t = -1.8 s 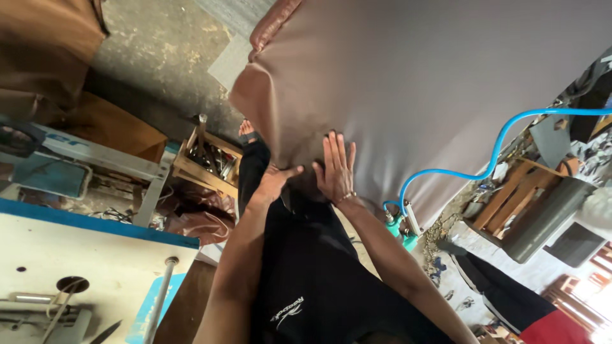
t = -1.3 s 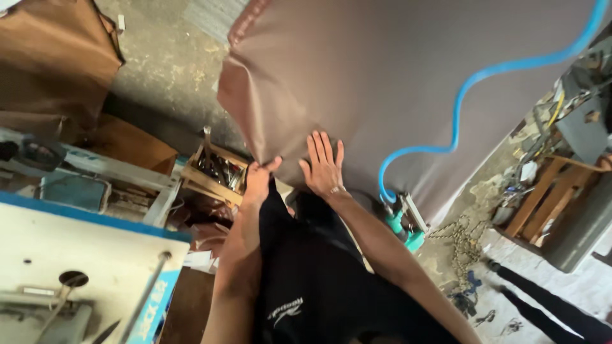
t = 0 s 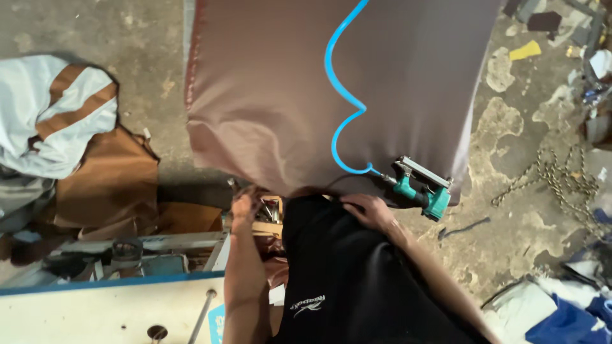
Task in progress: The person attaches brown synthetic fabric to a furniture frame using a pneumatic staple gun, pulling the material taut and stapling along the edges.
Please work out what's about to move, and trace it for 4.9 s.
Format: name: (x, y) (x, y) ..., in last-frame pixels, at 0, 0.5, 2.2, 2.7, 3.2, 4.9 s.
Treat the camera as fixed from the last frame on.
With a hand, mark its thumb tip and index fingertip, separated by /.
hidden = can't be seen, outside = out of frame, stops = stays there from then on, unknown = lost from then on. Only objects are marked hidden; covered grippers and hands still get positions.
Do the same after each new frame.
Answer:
left hand: (252, 182)/(251, 179) (321, 179)/(309, 160) unknown
right hand: (348, 207)/(346, 197) (422, 207)/(429, 191) (513, 199)/(512, 194) (583, 140)/(575, 142) outside outside

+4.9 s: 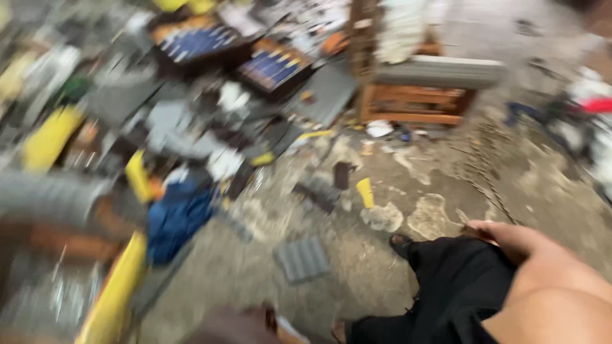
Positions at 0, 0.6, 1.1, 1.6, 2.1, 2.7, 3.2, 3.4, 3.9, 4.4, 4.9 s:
black-handled scissors: hidden outside (513, 339) outside outside (553, 252) (411, 238) (325, 252) (205, 208) (11, 315) outside
left hand: (30, 319)/(35, 316) outside outside outside outside outside outside outside outside outside outside
right hand: (441, 229)/(443, 224) (305, 287)/(299, 285) (514, 330)/(507, 336) outside outside (528, 268)/(519, 258) (402, 255)/(402, 252) (317, 264)/(312, 262) (186, 232)/(181, 229) (22, 331)/(12, 337) outside

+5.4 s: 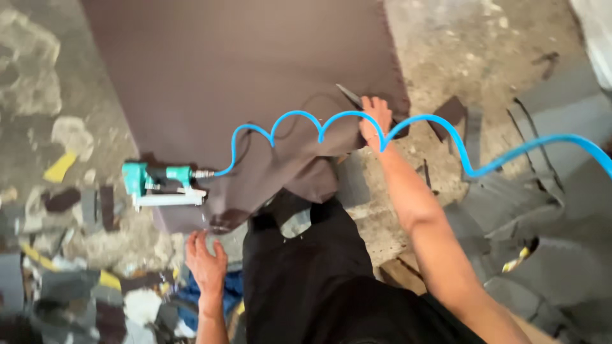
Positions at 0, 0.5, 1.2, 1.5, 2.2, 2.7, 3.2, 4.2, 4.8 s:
black-handled scissors: (361, 105) (377, 111) stops
brown synthetic leather sheet: (253, 67) (253, 67) (270, 100) (263, 119) (262, 122) (263, 138) (267, 137) (255, 149) (247, 158)
left hand: (216, 239)/(204, 228) (271, 255)/(267, 250) (271, 193)/(267, 185) (276, 197)/(275, 189) (279, 190)/(274, 183) (278, 189)/(274, 184) (280, 192)/(274, 185) (226, 231)/(224, 227) (238, 222)/(233, 220)
right hand: (363, 119)/(363, 98) (335, 159)/(330, 155) (294, 186)/(286, 175) (294, 190)/(285, 178) (292, 179)/(285, 179) (292, 180)/(285, 179) (292, 180)/(286, 180) (271, 189)/(265, 189) (272, 186)/(267, 192)

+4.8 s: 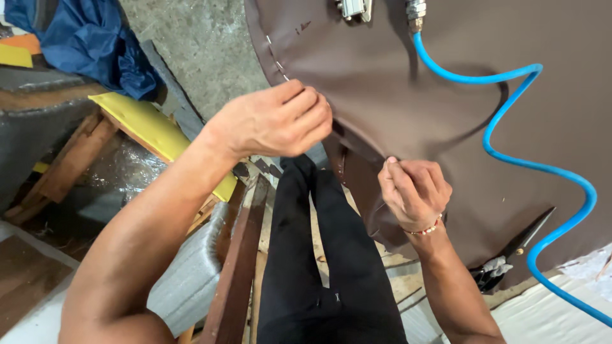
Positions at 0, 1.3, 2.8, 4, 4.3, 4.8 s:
brown synthetic leather sheet: (459, 100) (431, 62) (472, 65) (463, 110) (463, 111) (456, 113)
left hand: (310, 120)/(315, 109) (271, 97)/(275, 87) (305, 138)/(320, 112) (330, 133)/(335, 123) (326, 139)/(339, 120) (326, 140)/(339, 124)
right hand: (393, 158)/(389, 160) (319, 106)/(312, 94) (345, 147)/(340, 130) (392, 158)/(392, 146) (392, 162)/(387, 151) (392, 178)/(385, 153)

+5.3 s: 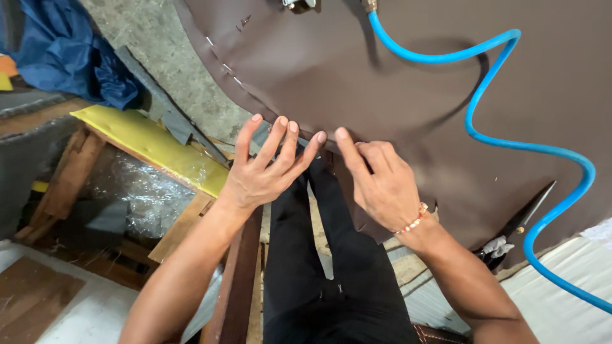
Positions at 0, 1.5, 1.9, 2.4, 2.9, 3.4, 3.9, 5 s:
teal pneumatic staple gun: (304, 5) outside (194, 187) (228, 189) (232, 176) (238, 174) (228, 175) (245, 188)
brown synthetic leather sheet: (430, 86) (535, 60) (438, 61) (370, 45) (363, 44) (354, 41) (358, 25) (354, 32)
left hand: (301, 149)/(321, 132) (234, 17)/outside (236, 206)/(222, 180) (246, 192)/(236, 185) (240, 179)/(230, 165) (240, 178)/(230, 161) (235, 179)/(226, 167) (245, 170)/(236, 146)
right hand: (361, 165)/(344, 139) (336, 169)/(338, 134) (319, 154)/(328, 131) (295, 117)/(296, 102) (290, 118)/(296, 103) (289, 118)/(287, 111) (289, 124)/(278, 104) (289, 126)/(275, 102)

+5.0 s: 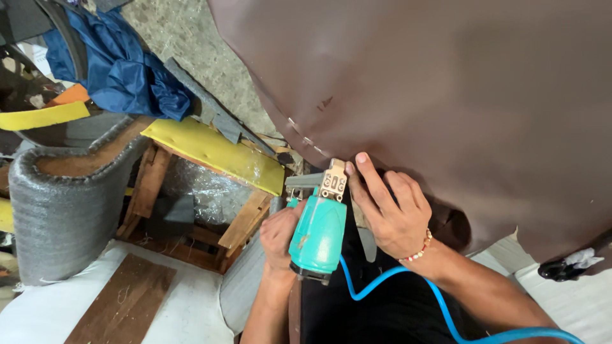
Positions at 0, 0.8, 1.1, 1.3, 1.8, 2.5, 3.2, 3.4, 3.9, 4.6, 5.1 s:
teal pneumatic staple gun: (318, 227) (317, 233) (331, 236) (328, 233) (328, 233) (340, 239) (341, 240) (341, 240) (360, 254) (350, 252) (321, 158)
brown synthetic leather sheet: (440, 86) (442, 83) (439, 88) (441, 91) (435, 92) (444, 98) (444, 99) (439, 99) (451, 108) (448, 109) (465, 111)
left hand: (322, 221)/(311, 199) (318, 217)/(310, 198) (327, 222)/(321, 202) (329, 225)/(321, 202) (326, 223)/(319, 203) (341, 235)/(332, 209) (342, 230)/(331, 211) (343, 229)/(331, 210) (357, 243)/(350, 223) (354, 237)/(342, 224) (343, 186)/(294, 159)
right hand: (366, 186)/(352, 164) (368, 183)/(352, 166) (374, 187)/(366, 175) (371, 186)/(366, 174) (372, 183)/(365, 174) (382, 191)/(382, 184) (384, 193)/(383, 188) (384, 194)/(384, 188) (408, 207)/(407, 197) (415, 204)/(415, 193) (432, 195)/(445, 186)

